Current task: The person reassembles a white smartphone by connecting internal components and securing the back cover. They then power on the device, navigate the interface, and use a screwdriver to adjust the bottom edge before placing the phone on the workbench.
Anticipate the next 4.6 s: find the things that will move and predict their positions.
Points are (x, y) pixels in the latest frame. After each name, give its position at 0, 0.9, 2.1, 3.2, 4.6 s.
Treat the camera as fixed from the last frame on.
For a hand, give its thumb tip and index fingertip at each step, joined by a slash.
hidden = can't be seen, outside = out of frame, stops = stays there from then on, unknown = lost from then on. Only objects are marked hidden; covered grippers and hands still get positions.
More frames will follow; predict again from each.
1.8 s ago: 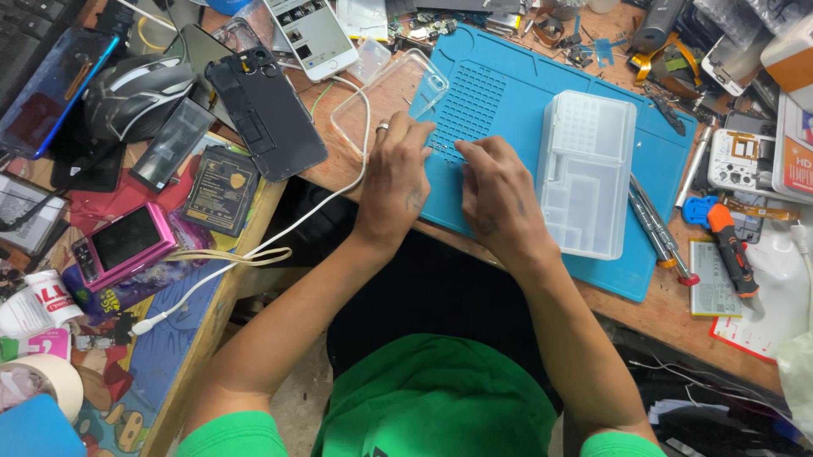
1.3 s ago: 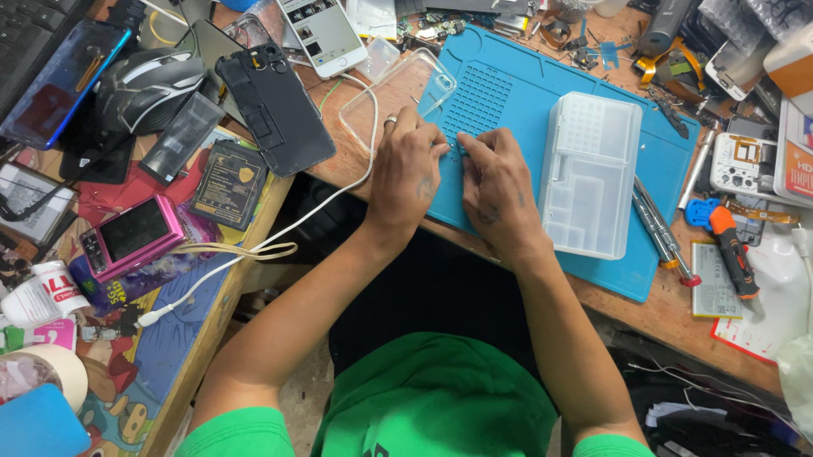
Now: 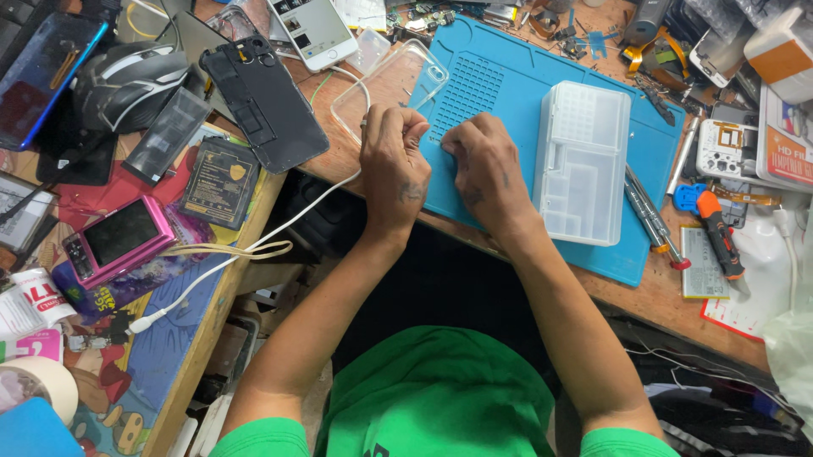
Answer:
right hand: (453, 145)/(448, 142) (561, 29)/(565, 34) unknown

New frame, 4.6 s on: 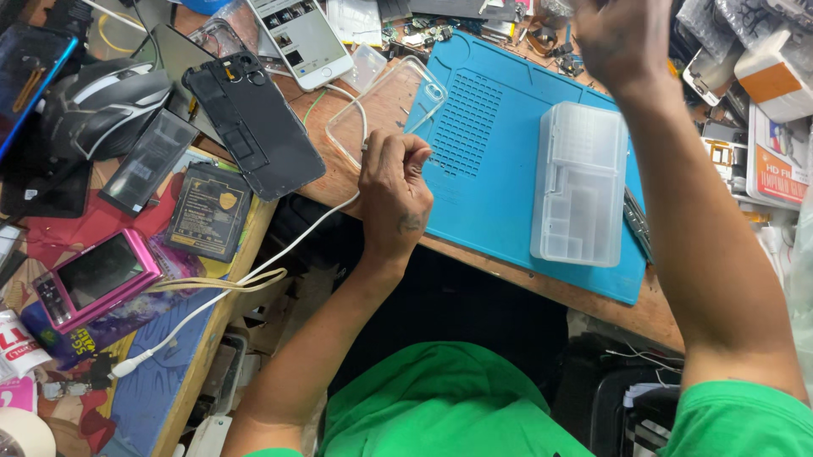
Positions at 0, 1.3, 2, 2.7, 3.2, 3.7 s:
right hand: (560, 25)/(557, 12) (458, 172)/(436, 169) (471, 166)/(443, 171) (466, 149)/(460, 147) (587, 0)/(585, 13) unknown

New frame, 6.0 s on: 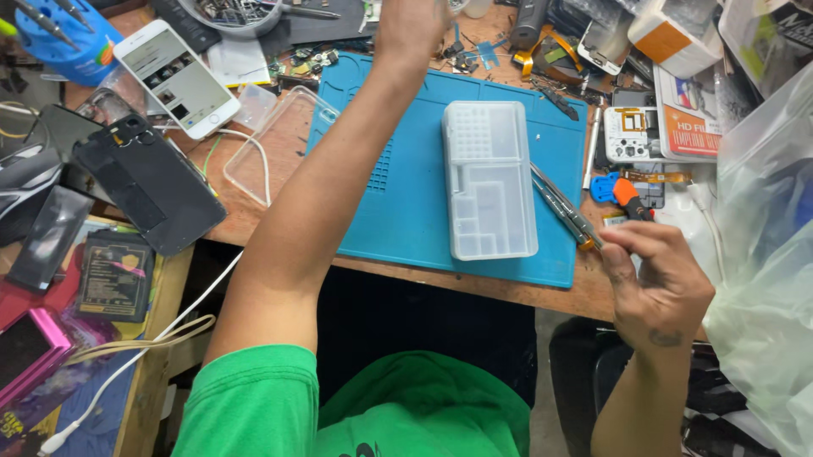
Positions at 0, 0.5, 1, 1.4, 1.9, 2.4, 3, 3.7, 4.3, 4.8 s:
translucent plastic organizer box: (490, 180) (490, 180) (487, 177) (481, 181) (492, 175) (489, 182) (502, 179) (501, 177) (576, 199) (575, 191)
black and silver phone display frame: hidden hidden hidden hidden (459, 203) (459, 203) (475, 204) (356, 178) (407, 190) (424, 181)
left hand: outside/(430, 3) (432, 69)/(423, 75) (462, 174)/(441, 177) (448, 178)/(438, 169) (429, 214)/(416, 214) (406, 185)/(389, 165) (435, 163)/(424, 158) (300, 99)/(299, 108) (391, 128)/(387, 112) (492, 163)/(485, 158)
right hand: (605, 242)/(610, 233) (537, 278)/(559, 245) (444, 256)/(529, 190) (443, 253)/(520, 193) (597, 206)/(556, 195) (579, 182)/(585, 166) (578, 188)/(585, 172) (582, 193)/(602, 176) (662, 233)/(689, 227) (654, 232)/(676, 229)

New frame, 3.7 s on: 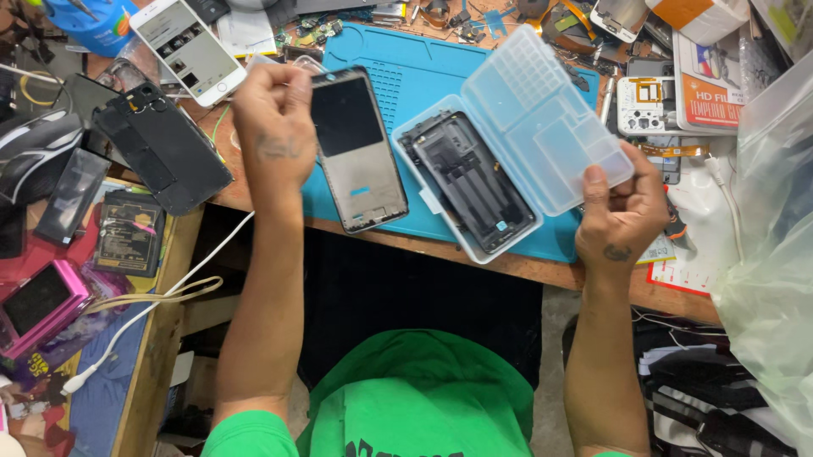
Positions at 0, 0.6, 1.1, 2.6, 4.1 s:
translucent plastic organizer box: (511, 152) (590, 174) (591, 166) (580, 167) (600, 174)
black and silver phone display frame: (356, 150) (410, 164) (425, 154) stops
black phone back housing: (469, 180) (469, 180) (469, 180) (353, 150) (365, 148)
left hand: (301, 71)/(302, 80) (395, 101)/(391, 85) (496, 134)/(489, 129) (340, 74)/(333, 77) (543, 153)/(542, 129)
right hand: (595, 167)/(619, 148) (682, 208)/(714, 201) (673, 207)/(701, 204) (670, 205)/(699, 200) (680, 221)/(715, 219)

